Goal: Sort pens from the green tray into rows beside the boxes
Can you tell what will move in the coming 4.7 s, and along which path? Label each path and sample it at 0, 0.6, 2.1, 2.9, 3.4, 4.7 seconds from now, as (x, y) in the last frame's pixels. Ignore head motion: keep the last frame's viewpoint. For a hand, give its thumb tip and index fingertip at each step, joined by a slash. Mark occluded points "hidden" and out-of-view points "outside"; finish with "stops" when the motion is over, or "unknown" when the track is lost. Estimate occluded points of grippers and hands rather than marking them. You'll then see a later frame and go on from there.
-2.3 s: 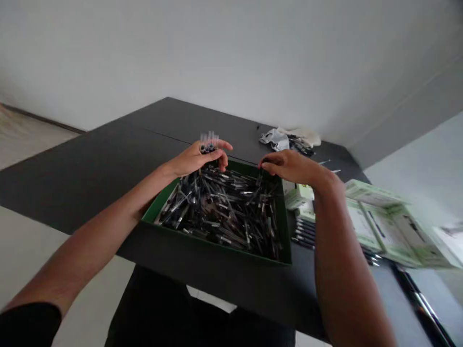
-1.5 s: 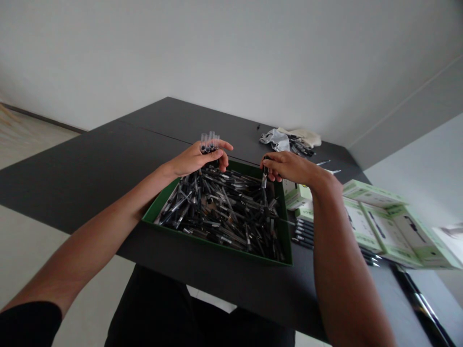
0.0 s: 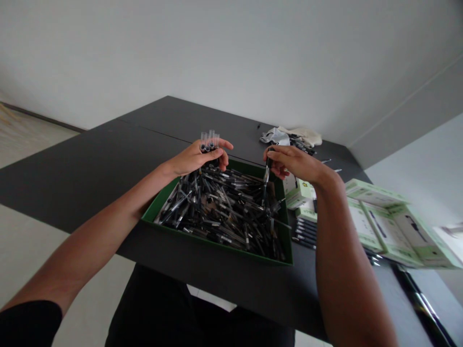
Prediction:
black pen with clear cap: (268, 170) (264, 169) (250, 190) (247, 192) (246, 192) (272, 136)
right hand: (264, 155)/(264, 163) (262, 151)/(264, 159) (247, 192)/(245, 193) (250, 185)/(249, 187) (254, 177)/(252, 179) (280, 132)/(267, 128)

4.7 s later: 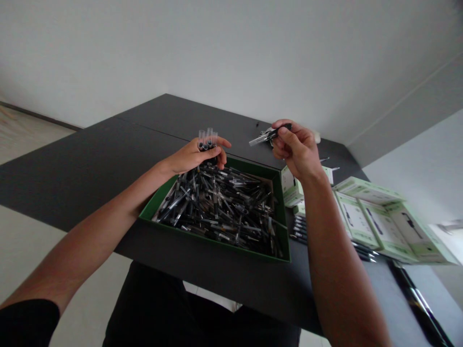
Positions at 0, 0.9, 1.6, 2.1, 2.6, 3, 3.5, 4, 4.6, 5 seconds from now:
right hand: (277, 130)/(265, 125) (239, 165)/(237, 158) (217, 200)/(202, 208) (219, 204)/(204, 211) (222, 210)/(200, 217) (222, 211)/(201, 219) (224, 210)/(203, 218) (225, 205)/(206, 220) (224, 197)/(205, 204) (219, 192)/(205, 198)

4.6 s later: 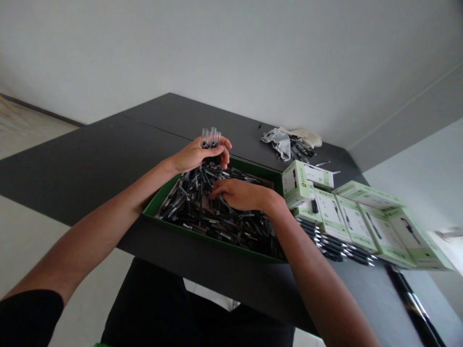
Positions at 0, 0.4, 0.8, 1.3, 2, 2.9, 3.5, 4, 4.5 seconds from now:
right hand: (226, 196)/(207, 203) (222, 192)/(207, 197) (221, 196)/(207, 200) (221, 194)/(208, 199) (225, 192)/(214, 199) (230, 165)/(223, 170) (219, 173)/(225, 172) (225, 166)/(228, 175) (224, 170)/(225, 178)

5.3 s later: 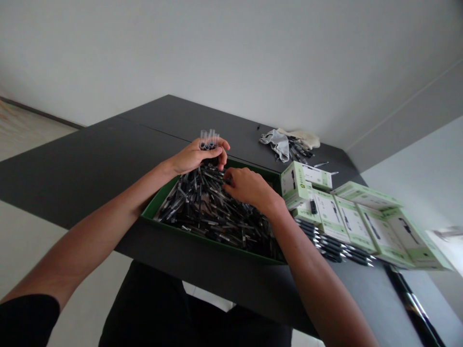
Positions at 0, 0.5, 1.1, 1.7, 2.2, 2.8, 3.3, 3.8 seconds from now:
left hand: (227, 152)/(228, 152) (227, 151)/(228, 151) (225, 152)/(227, 152) (214, 138)/(214, 149) (223, 151)/(220, 151) (219, 139)/(221, 143) (222, 144)/(223, 146) (221, 143)/(225, 148)
right hand: (226, 184)/(225, 181) (220, 206)/(205, 212) (227, 195)/(223, 202) (222, 191)/(216, 195) (225, 182)/(221, 186) (222, 199)/(213, 203) (217, 199)/(210, 203) (220, 160)/(215, 155)

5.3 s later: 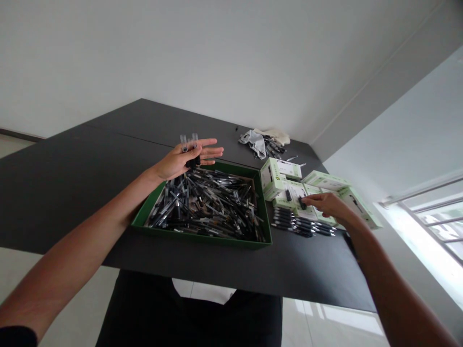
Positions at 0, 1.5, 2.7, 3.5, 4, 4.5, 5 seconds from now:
bunch of black pens with clear caps: (191, 153) (188, 156) (186, 153) (187, 153) (188, 153) (189, 153) (184, 163)
few black pens with clear caps: hidden (281, 154) (308, 201) stops
few black pens with clear caps: hidden hidden hidden hidden hidden (225, 148) (325, 187)
left hand: (204, 145)/(218, 142) (200, 145)/(216, 138) (200, 143)/(208, 150) (201, 146)/(210, 152) (188, 138)/(214, 145) (195, 135)/(212, 154) (191, 129)/(208, 152)
right hand: (302, 197)/(305, 203) (277, 162)/(276, 160) (307, 198)/(310, 200) (262, 178)/(258, 180) (195, 159)/(193, 155) (229, 140)/(227, 144) (322, 180)/(313, 183)

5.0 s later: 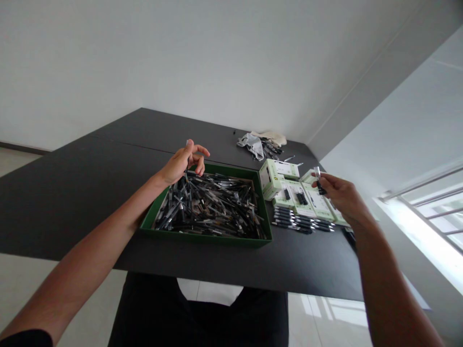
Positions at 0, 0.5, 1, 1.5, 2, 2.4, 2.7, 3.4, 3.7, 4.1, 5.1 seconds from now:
bunch of black pens with clear caps: (187, 168) (188, 171) (187, 172) (190, 171) (191, 167) (203, 166) (295, 168) (322, 202) (319, 202) (316, 202) hidden
few black pens with clear caps: (320, 184) (314, 201) (308, 199) (309, 200) (309, 200) (309, 200) (309, 200) (309, 200) (309, 200) (309, 200) hidden
left hand: (192, 136)/(209, 157) (192, 135)/(209, 157) (195, 138)/(202, 159) (203, 147)/(196, 168) (196, 142)/(198, 162) (197, 153)/(204, 168) (217, 176)/(205, 177) (215, 176)/(195, 178) (214, 170)/(195, 174) (215, 171)/(194, 175) (215, 173)/(199, 179)
right hand: (318, 177)/(310, 181) (311, 195)/(313, 199) (305, 193)/(308, 196) (313, 182)/(308, 184) (203, 181)/(200, 181) (203, 173)/(202, 173) (290, 174)/(291, 171) (320, 198)/(322, 201) (319, 198)/(323, 201) (314, 197)/(317, 200) (291, 176)/(284, 176)

